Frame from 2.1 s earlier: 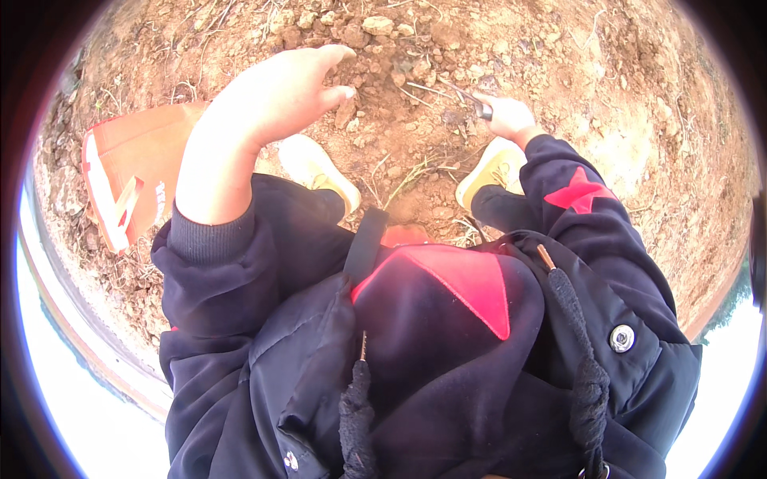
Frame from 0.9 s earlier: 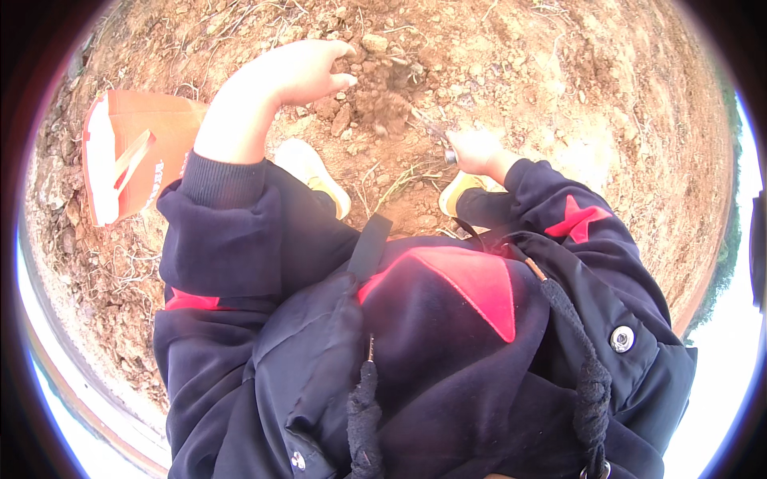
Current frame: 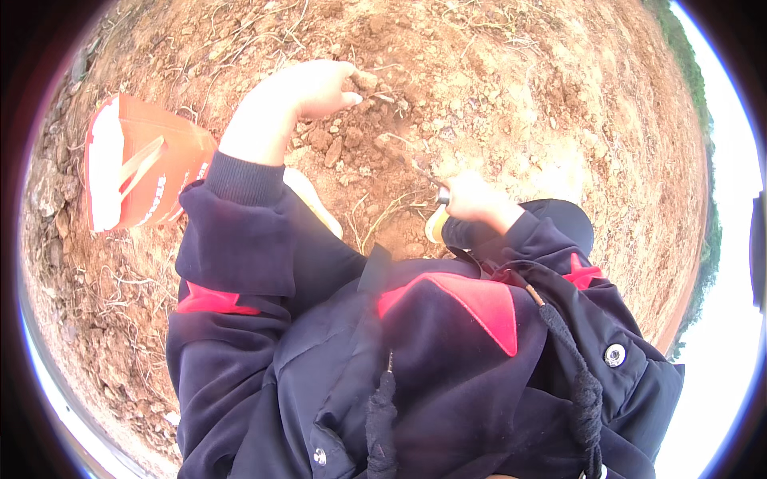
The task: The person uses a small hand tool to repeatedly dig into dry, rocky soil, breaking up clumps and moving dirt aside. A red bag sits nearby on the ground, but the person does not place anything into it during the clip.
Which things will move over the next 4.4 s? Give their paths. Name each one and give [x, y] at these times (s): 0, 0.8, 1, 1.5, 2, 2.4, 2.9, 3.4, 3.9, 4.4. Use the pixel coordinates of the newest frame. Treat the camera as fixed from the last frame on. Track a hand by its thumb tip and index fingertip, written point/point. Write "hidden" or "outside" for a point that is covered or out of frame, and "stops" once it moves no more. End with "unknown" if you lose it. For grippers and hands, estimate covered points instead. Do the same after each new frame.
small metal hand hoe: [425, 172] [451, 144] [469, 117] [389, 91] [448, 70] [399, 46] [415, 110] [392, 167] [441, 119] [405, 120]
left hand: [354, 99]/[351, 73] [360, 88]/[358, 63] [354, 83]/[348, 61] [328, 70]/[314, 57] [327, 68]/[320, 54] [314, 63]/[308, 45] [337, 71]/[327, 52] [333, 76]/[324, 54] [344, 86]/[336, 66] [349, 105]/[343, 84]
right hand: [451, 202]/[448, 193] [469, 166]/[468, 160] [501, 129]/[493, 125] [395, 122]/[406, 94] [478, 99]/[475, 91] [389, 71]/[413, 37] [436, 140]/[430, 115] [410, 192]/[405, 176] [463, 137]/[464, 137] [415, 124]/[419, 127]

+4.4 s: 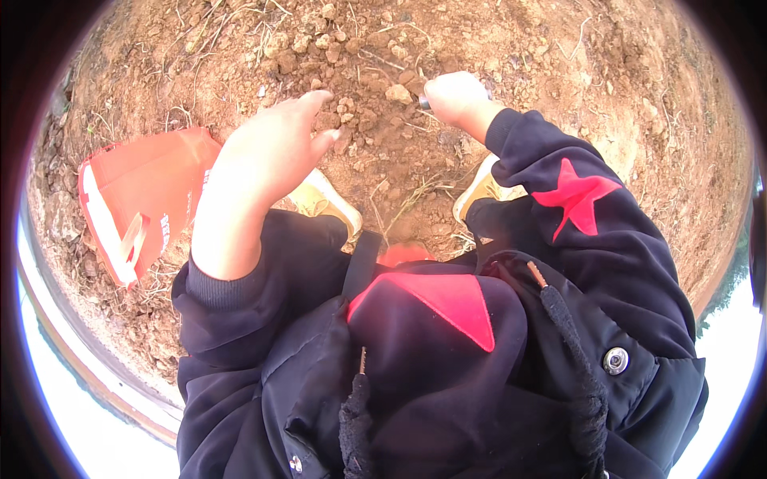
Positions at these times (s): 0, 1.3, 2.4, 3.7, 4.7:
small metal hand hoe: [424, 96] [454, 83] [439, 106] [365, 128] [448, 108]
left hand: [329, 132]/[320, 95] [350, 99]/[340, 81] [304, 165]/[299, 126] [317, 112]/[310, 67] [268, 129]/[302, 96]
right hand: [437, 101]/[442, 102] [484, 99]/[472, 88] [458, 136]/[460, 126] [388, 155]/[396, 149] [448, 158]/[455, 138]

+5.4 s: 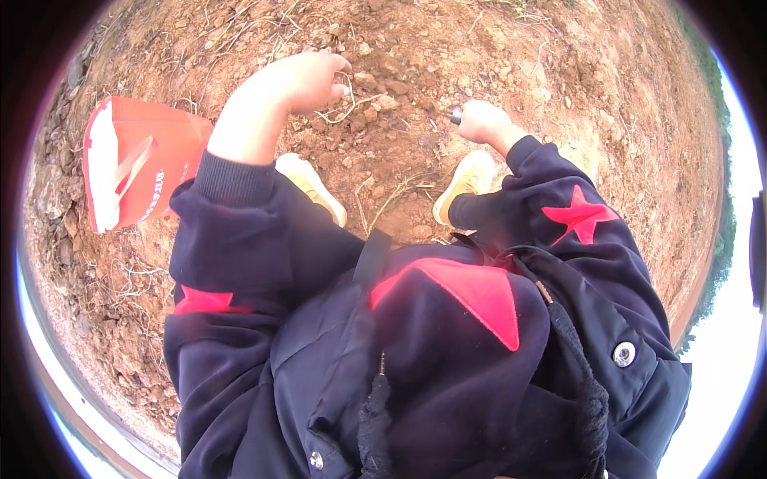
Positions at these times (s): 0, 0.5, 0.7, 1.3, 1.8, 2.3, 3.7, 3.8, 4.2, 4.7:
small metal hand hoe: [446, 114] [439, 119] [446, 125] [430, 114] [454, 134] [432, 134] [460, 126] [454, 127] [444, 125] [448, 139]
left hand: [338, 88]/[346, 66] [367, 105]/[377, 78] [365, 104]/[375, 76] [346, 98]/[353, 72] [335, 92]/[345, 63] [353, 90]/[366, 57] [346, 100]/[341, 69] [345, 99]/[341, 66] [361, 93]/[376, 62] [364, 104]/[379, 75]
right hand: [461, 121]/[467, 123] [452, 130]/[446, 123] [460, 143]/[450, 129] [441, 135]/[443, 134] [470, 149]/[471, 147] [433, 147]/[439, 147] [475, 134]/[474, 132] [467, 135]/[465, 135] [450, 131]/[449, 131] [457, 153]/[446, 133]

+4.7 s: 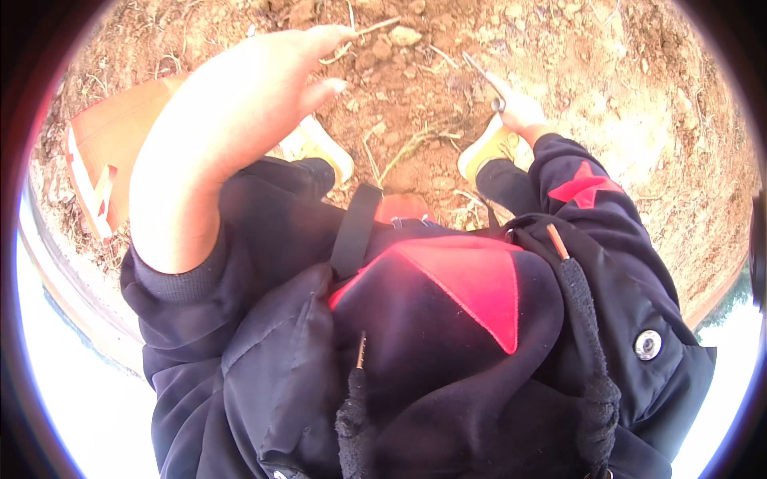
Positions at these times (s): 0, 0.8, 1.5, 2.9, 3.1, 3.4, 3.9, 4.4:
small metal hand hoe: [487, 79] [449, 76] [507, 78] [467, 48] [463, 58] [484, 62] outside outside
left hand: [323, 80]/[346, 27] [272, 108]/[273, 61] [290, 95]/[304, 39] [303, 95]/[321, 41] [293, 98]/[311, 42] [288, 91]/[308, 36] [304, 81]/[319, 23] [282, 30]/outside
right hand: [497, 98]/[486, 72] [481, 121]/[480, 107] [522, 82]/[528, 82] [477, 73]/[484, 71] [477, 92]/[481, 86] [526, 107]/[517, 90] outside outside

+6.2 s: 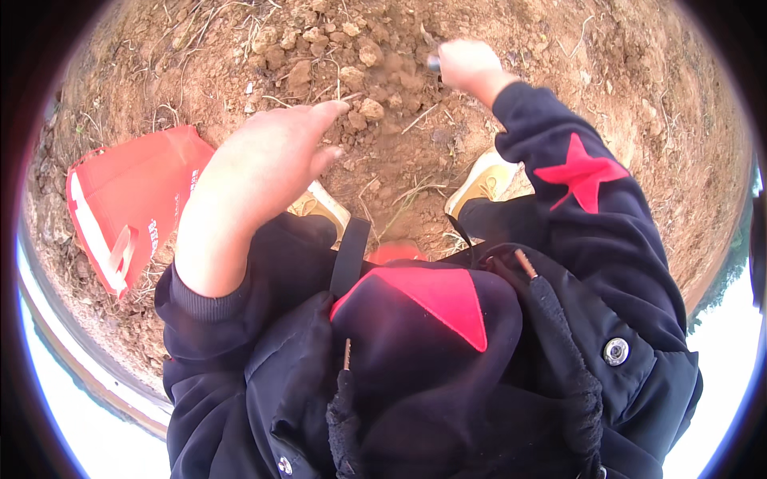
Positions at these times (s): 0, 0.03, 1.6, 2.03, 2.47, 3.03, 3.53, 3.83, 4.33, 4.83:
small metal hand hoe: [433, 57] [429, 46] [467, 52] [425, 84] [440, 154] [399, 123] [357, 120] [348, 126] [328, 91] [340, 93]
left hand: [330, 149]/[345, 101] [331, 145]/[345, 99] [339, 126]/[340, 93] [338, 179]/[346, 132] [292, 174]/[294, 128] [257, 161]/[247, 108] [298, 147]/[288, 110] [360, 133]/[325, 107] [341, 94]/[322, 79] [346, 108]/[329, 91]
right hand: [442, 66]/[450, 64] [441, 61]/[447, 58] [489, 66]/[474, 51] [440, 116]/[441, 103] [445, 178]/[453, 170] [378, 119]/[380, 122] [331, 107]/[339, 115] [352, 111]/[345, 113] [487, 127]/[471, 95] [485, 119]/[461, 92]

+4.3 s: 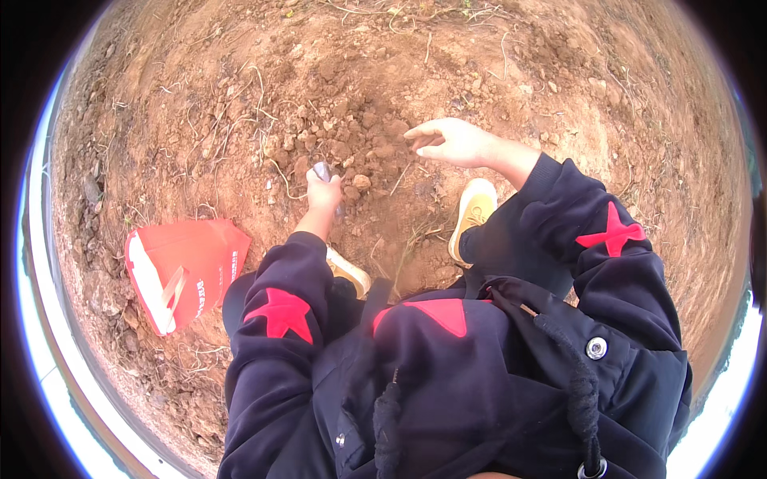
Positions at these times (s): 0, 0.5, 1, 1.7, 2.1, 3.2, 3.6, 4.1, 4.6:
small metal hand hoe: [324, 175] [332, 174] [330, 183] [339, 168] [375, 163] [309, 188] [313, 178] [358, 167] [297, 198]
left hand: [333, 174]/[317, 166] [340, 184]/[324, 174] [332, 202]/[323, 197] [344, 189]/[335, 191] [371, 192]/[363, 186] [305, 207]/[299, 208] [310, 198]/[303, 198] [348, 196]/[340, 194] [298, 214]/[290, 221]
right hand: [421, 152]/[406, 137] [413, 146]/[396, 136] [431, 167]/[418, 156] [430, 168]/[414, 156] [436, 160]/[418, 148] [437, 168]/[423, 156] [433, 156]/[418, 143] [432, 154]/[418, 139] [428, 158]/[411, 144]

